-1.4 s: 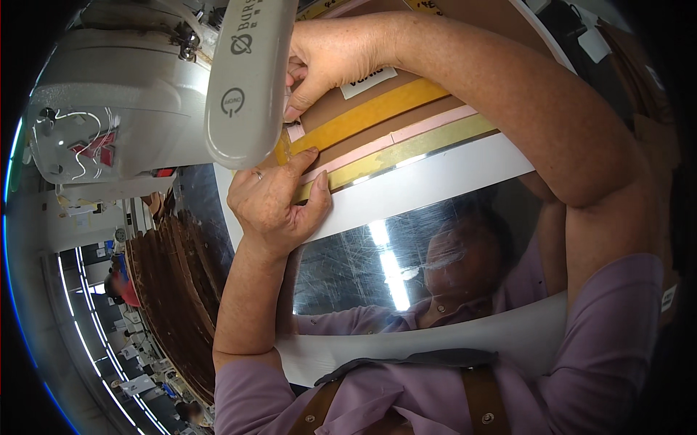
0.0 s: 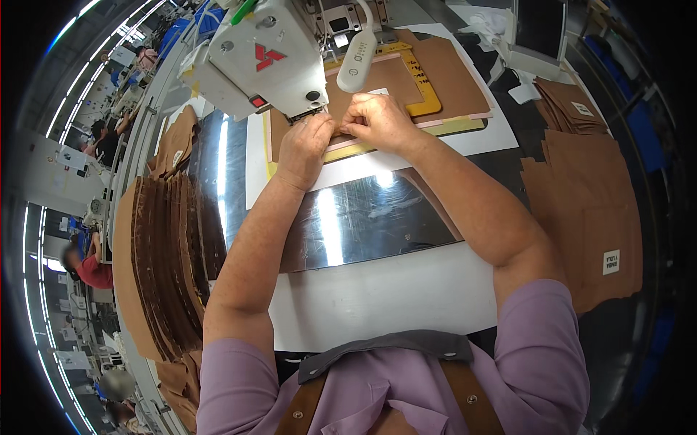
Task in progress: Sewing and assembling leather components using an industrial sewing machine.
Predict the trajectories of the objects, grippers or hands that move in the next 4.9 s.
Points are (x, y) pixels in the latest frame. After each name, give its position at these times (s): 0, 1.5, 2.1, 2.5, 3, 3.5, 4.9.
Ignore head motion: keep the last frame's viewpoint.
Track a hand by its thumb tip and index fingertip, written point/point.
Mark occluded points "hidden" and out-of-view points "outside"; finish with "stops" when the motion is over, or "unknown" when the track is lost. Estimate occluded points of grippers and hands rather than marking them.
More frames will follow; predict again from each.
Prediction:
left hand: (331, 134)/(336, 125) (336, 143)/(333, 139) (328, 145)/(331, 139) (326, 135)/(325, 137) (327, 169)/(326, 169) (400, 173)/(384, 168) (386, 191)/(393, 178)
right hand: (345, 130)/(349, 126) (347, 110)/(356, 120) (323, 117)/(330, 116) (316, 114)/(325, 114) (325, 117)/(332, 117) (336, 120)/(340, 119) (346, 120)/(352, 123)

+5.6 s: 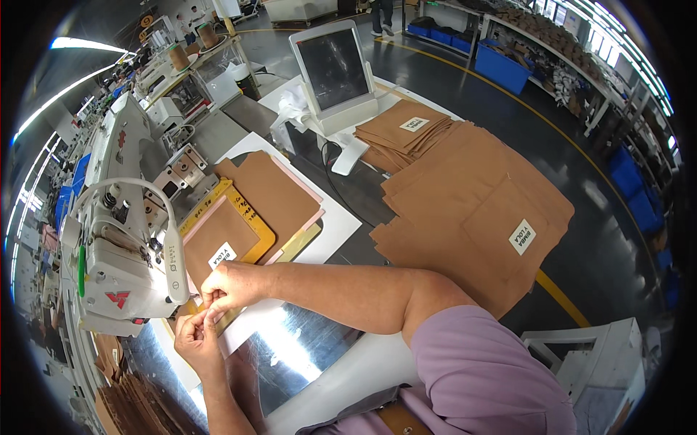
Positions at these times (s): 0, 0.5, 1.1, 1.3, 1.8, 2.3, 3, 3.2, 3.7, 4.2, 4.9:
thin brown sewing thread: (207, 308) (209, 308) (210, 290) (211, 289) (210, 285) hidden hidden hidden hidden hidden (206, 289)
left hand: (210, 315)/(207, 313) (213, 314)/(210, 312) (211, 312)/(209, 313) (208, 311)/(207, 312) (204, 303)/(201, 304) stops
right hand: (212, 320)/(213, 309) (214, 309)/(217, 305) (213, 274)/(218, 271) (216, 272)/(219, 268) (218, 273)/(221, 270) (218, 244)/(217, 235) (327, 126)/(336, 94) (335, 123)/(350, 94) (350, 114)/(366, 92) (345, 108)/(358, 88) (221, 288)/(211, 286)

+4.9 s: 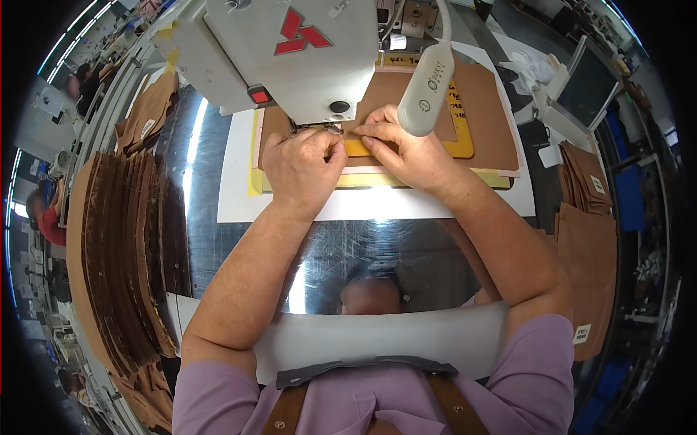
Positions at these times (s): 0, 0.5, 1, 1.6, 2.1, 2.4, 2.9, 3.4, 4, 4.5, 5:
thin brown sewing thread: (347, 132) (343, 135) (343, 136) (340, 137) (341, 137) (340, 136) hidden hidden (322, 128) stops
left hand: (335, 142)/(333, 148) (330, 141)/(329, 140) (331, 142)/(326, 143) (329, 144)/(324, 146) (327, 141)/(326, 146) (328, 141)/(326, 143) (327, 140)/(324, 142) (321, 138)/(314, 132) stops
right hand: (366, 145)/(355, 134) (362, 147)/(354, 138) (361, 150)/(350, 139) (360, 150)/(350, 140) (360, 152)/(347, 140) (358, 151)/(349, 140) (360, 140)/(351, 134) (348, 126)/(334, 120) (332, 130)/(327, 122) (332, 128)/(333, 125) (333, 127)/(334, 126)

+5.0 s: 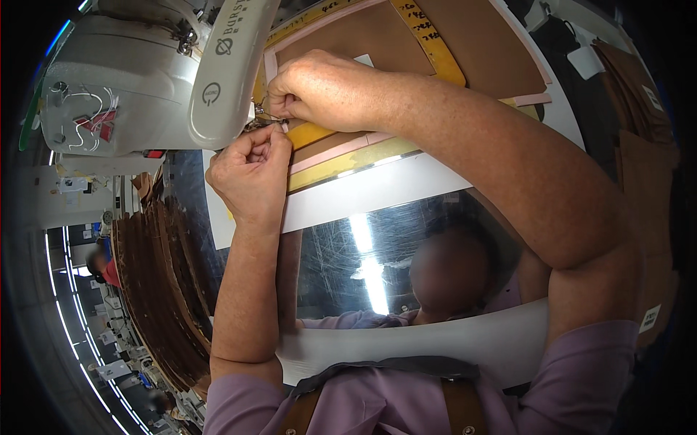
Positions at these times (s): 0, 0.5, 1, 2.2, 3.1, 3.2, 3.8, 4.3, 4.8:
thin brown sewing thread: (272, 119) (274, 119) (275, 119) (275, 117) (289, 53) (293, 48) (298, 90) (304, 134) (296, 114)
left hand: (277, 131)/(270, 128) (277, 129)/(270, 127) (278, 128)/(271, 127) (281, 132)/(272, 128) (278, 139)/(271, 135) (277, 143)/(272, 138) (291, 144)/(280, 129) (311, 141)/(305, 135) (298, 137)/(293, 137)
right hand: (288, 115)/(291, 112) (284, 112)/(285, 109) (289, 115)/(291, 109) (287, 109)/(291, 104) (293, 48)/(292, 52) (295, 26)/(290, 30) (311, 32)/(300, 28) (287, 131)/(287, 112) (287, 109)/(299, 105)

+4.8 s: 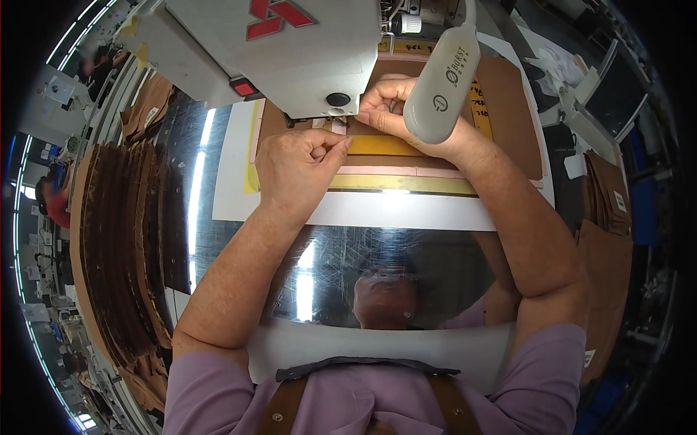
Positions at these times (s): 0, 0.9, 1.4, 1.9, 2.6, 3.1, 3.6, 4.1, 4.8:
left hand: (345, 143)/(338, 140) (344, 141)/(336, 139) (344, 141)/(337, 138) (349, 139)/(344, 134) (352, 147)/(345, 139) (367, 167)/(356, 147) stops
right hand: (356, 116)/(362, 116) (358, 114)/(364, 115) (358, 118)/(363, 117) (357, 124)/(374, 132) (359, 116)/(365, 114) (358, 115)/(364, 112) (361, 115)/(368, 117) (361, 118)/(364, 120) unknown

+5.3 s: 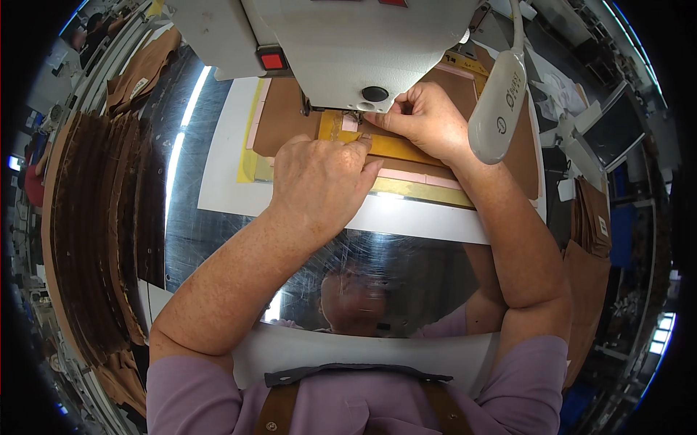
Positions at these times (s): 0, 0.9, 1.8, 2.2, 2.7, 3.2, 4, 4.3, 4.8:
thin brown sewing thread: (365, 115) (364, 116) (364, 118) (371, 117) (380, 116) (389, 115) stops
left hand: (378, 169)/(363, 147) (373, 166)/(362, 144) (358, 155)/(344, 147) (347, 143)/(335, 139) (345, 153)/(328, 152) (332, 167)/(331, 164) (321, 172)/(341, 129) (321, 176)/(339, 131) (333, 187)/(352, 136)
right hand: (365, 118)/(365, 117) (365, 116)/(383, 128) (373, 120)/(370, 100) (393, 106)/(397, 94) (578, 164)/(578, 163) (432, 147)/(434, 143) (585, 171)/(599, 162) (582, 166)/(596, 156) (583, 139)/(588, 134)

